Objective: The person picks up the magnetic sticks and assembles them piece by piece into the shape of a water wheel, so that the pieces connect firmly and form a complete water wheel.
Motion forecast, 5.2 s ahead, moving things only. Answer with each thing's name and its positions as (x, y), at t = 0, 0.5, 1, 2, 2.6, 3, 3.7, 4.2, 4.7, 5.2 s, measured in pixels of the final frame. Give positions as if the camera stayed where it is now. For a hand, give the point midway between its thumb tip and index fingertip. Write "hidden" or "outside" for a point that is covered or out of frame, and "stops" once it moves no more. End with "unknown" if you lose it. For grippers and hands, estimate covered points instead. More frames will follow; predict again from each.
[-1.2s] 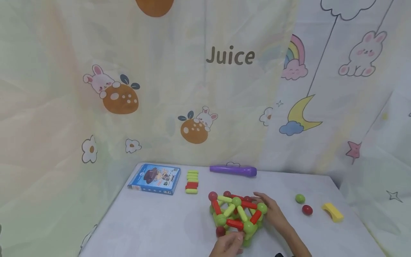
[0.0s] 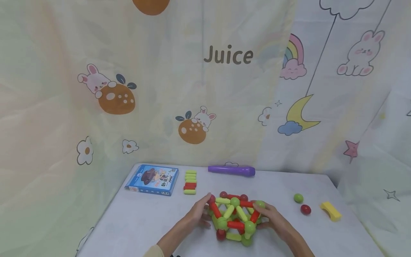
red and green magnetic wheel assembly: (236, 218) (236, 210) (234, 207) (235, 209) stops
light green magnetic stick: (189, 192) (189, 192) (189, 192) (189, 192) (189, 192) (191, 194) (204, 197) (229, 214) stops
left hand: (213, 198) (213, 195) (216, 193) (218, 197) (186, 194) (189, 197) (202, 196) (228, 210) (229, 210) (198, 190)

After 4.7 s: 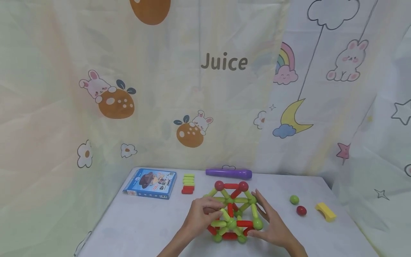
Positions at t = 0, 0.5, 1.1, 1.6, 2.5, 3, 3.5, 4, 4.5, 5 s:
red magnetic stick: (187, 192) (187, 193) (187, 193) (190, 194) (213, 199) (215, 195) (220, 196) stops
left hand: (226, 210) (196, 192) (185, 191) (188, 197) (211, 203) (216, 201) (222, 202) (208, 201) (210, 209) (211, 210)
right hand: (252, 209) (253, 208) (255, 210) (254, 210) (257, 212) (256, 212) (255, 211) (277, 207) (302, 208) (301, 211)

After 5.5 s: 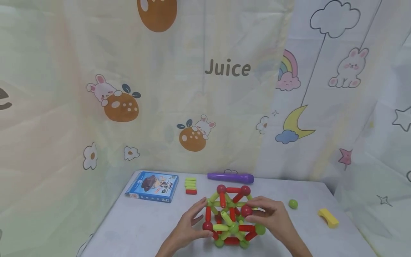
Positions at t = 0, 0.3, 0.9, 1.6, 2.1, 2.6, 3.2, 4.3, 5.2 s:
red magnetic ball: (246, 211) (226, 213) (224, 213) stops
right hand: (249, 210) (228, 213) (225, 211) (225, 211) (225, 211) (224, 211) (225, 211) (261, 226) (261, 225)

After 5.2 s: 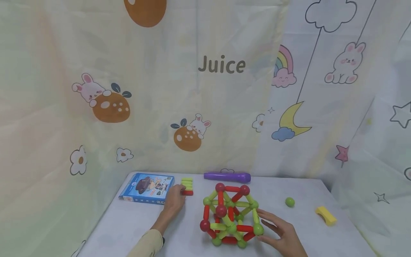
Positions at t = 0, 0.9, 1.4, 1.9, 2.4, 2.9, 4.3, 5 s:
red magnetic stick: (187, 193) (193, 232) hidden hidden hidden hidden (242, 220) (240, 221)
left hand: (186, 194) (194, 235) unknown

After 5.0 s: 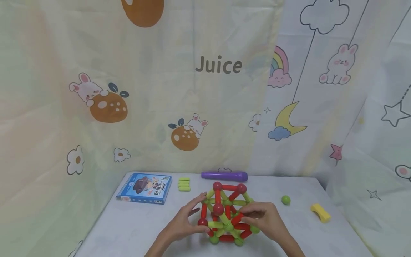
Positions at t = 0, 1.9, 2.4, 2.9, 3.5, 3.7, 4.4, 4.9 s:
light green magnetic stick: (184, 188) (205, 256) hidden hidden hidden hidden (252, 210) (245, 200)
left hand: (208, 207) outside unknown
right hand: (242, 217) (254, 216) (254, 217) (259, 224) outside outside (253, 211) (247, 202)

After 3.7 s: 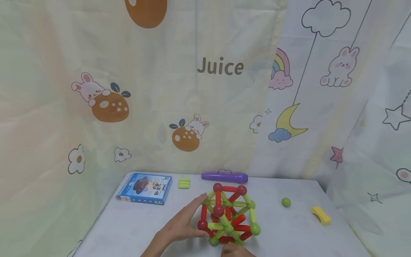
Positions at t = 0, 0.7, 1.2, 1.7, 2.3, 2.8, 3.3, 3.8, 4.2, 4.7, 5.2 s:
light green magnetic stick: hidden (252, 211) (245, 201) (248, 199) (248, 201) (248, 203) (248, 204) (247, 204) stops
right hand: outside (254, 212) (248, 203) (250, 197) (250, 198) (250, 197) (249, 197) (246, 198) (249, 198) (247, 198) (254, 200)

